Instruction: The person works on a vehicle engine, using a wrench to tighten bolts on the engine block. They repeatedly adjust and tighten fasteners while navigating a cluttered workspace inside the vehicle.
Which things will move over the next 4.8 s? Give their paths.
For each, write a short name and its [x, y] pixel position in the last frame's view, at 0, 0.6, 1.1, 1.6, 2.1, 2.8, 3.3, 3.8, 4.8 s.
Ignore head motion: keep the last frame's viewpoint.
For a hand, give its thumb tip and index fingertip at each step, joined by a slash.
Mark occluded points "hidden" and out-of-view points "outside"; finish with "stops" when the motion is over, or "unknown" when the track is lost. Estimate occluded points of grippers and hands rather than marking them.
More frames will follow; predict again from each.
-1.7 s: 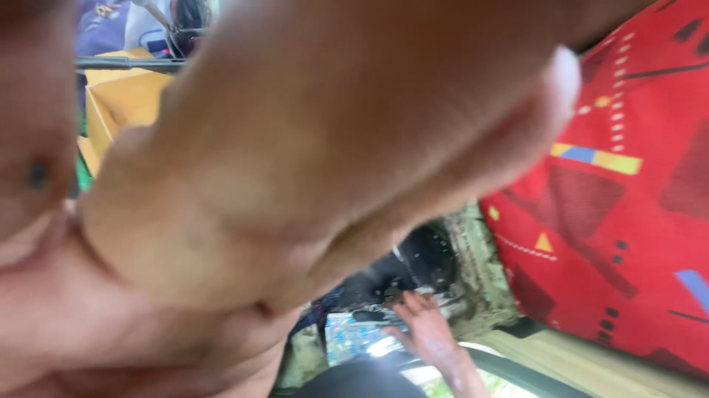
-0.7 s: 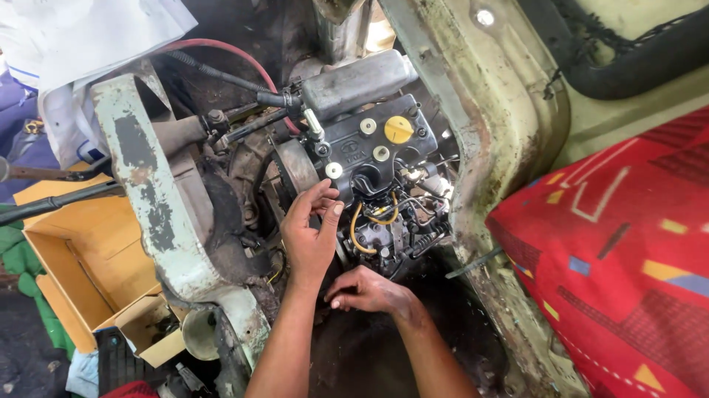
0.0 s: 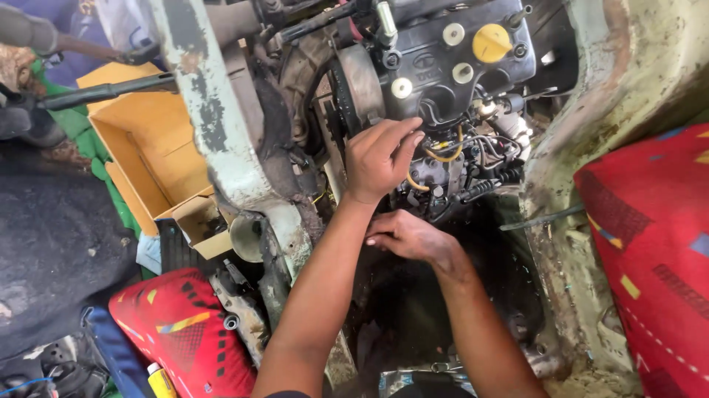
left hand: [420, 130]/[416, 120] [397, 105]/[363, 73] [404, 33]/[386, 26] [404, 29]/[386, 33] [405, 27]/[385, 34] [405, 26]/[390, 28] [409, 24]/[391, 27] [410, 21]/[392, 25] [415, 19]/[398, 19]
right hand: [372, 243]/[369, 240] [508, 87]/[563, 43] outside outside outside outside [466, 63]/[478, 55] [471, 58]/[491, 55] [471, 63]/[481, 53]

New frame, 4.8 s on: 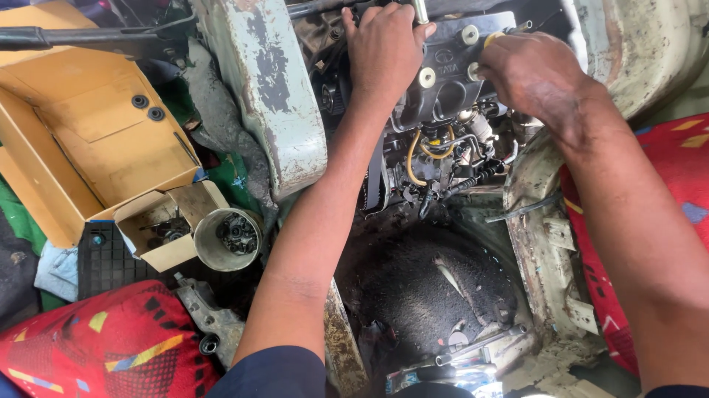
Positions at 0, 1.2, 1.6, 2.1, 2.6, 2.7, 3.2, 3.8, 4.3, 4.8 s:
left hand: [431, 24]/[409, 23] [420, 30]/[400, 20] [426, 26]/[404, 28] [422, 24]/[400, 32] [419, 36]/[402, 25] [417, 35]/[402, 25] [420, 31]/[393, 5] [451, 15]/[403, 22] [463, 10]/[409, 24] [456, 13]/[406, 28]
right hand: [479, 70]/[485, 63] [462, 107]/[488, 44] [483, 76]/[541, 42] [504, 60]/[539, 35] [520, 22]/[513, 27] [517, 25]/[513, 30] [522, 22]/[506, 29] [520, 25]/[508, 24] [508, 24]/[516, 25] [508, 26]/[504, 18]

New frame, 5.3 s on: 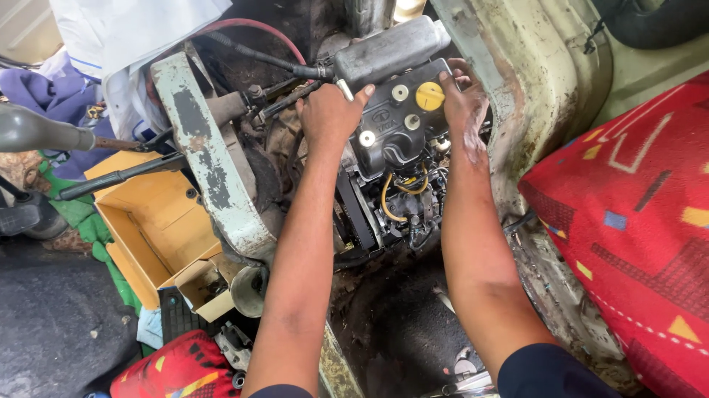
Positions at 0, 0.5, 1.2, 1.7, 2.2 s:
left hand: [372, 88]/[344, 108] [370, 89]/[345, 110] [371, 98]/[344, 105] [358, 139]/[352, 127] [352, 137]/[345, 125]
right hand: [444, 74]/[450, 61] [453, 73]/[446, 74] [452, 74]/[455, 72] [378, 145]/[382, 122] [371, 153]/[371, 137]

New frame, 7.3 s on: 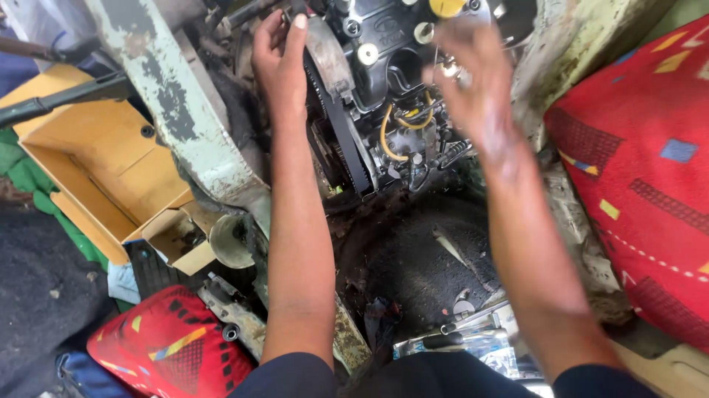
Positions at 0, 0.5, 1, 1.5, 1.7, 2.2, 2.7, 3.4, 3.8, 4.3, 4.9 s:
black rubber grommet: [147, 132] [147, 132] [147, 132] hidden hidden hidden hidden [154, 107] hidden hidden hidden
round metal washer: hidden hidden hidden [277, 340] [277, 340] [263, 325] [251, 312] hidden hidden [146, 138] [371, 227]
left hand: [299, 26]/[284, 12] [295, 21]/[278, 5] [357, 81]/[311, 50] [174, 382]/[138, 377] outside [297, 314]/[286, 315] [248, 313]/[247, 310] [169, 119]/[153, 111] [198, 138]/[182, 124] [150, 139]/[152, 132] [384, 237]/[381, 220]

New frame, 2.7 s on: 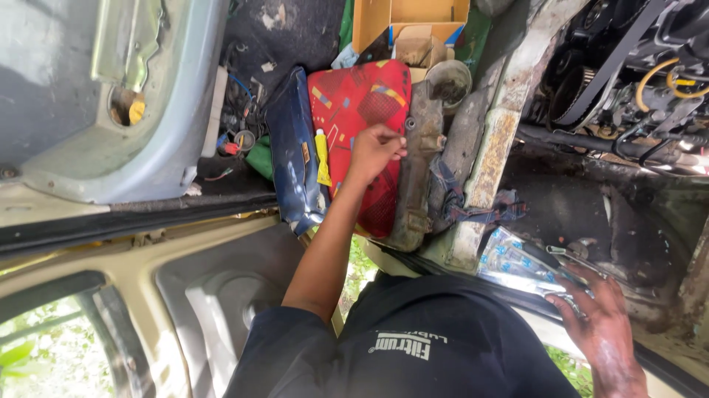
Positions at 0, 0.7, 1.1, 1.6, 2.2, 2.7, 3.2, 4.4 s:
round metal washer: [402, 142] hidden hidden outside [557, 149] outside [696, 8] [653, 28]
left hand: [401, 139]/[400, 139] outside [451, 37]/[452, 21] outside [570, 153]/[578, 143] outside outside [560, 158]/[577, 139]
right hand: [551, 301]/[556, 281] [549, 308]/[551, 287] [532, 330]/[535, 315] [521, 318]/[539, 294] [592, 159]/[570, 135] [479, 147]/[473, 146] [493, 137]/[483, 134] [590, 149]/[562, 121]

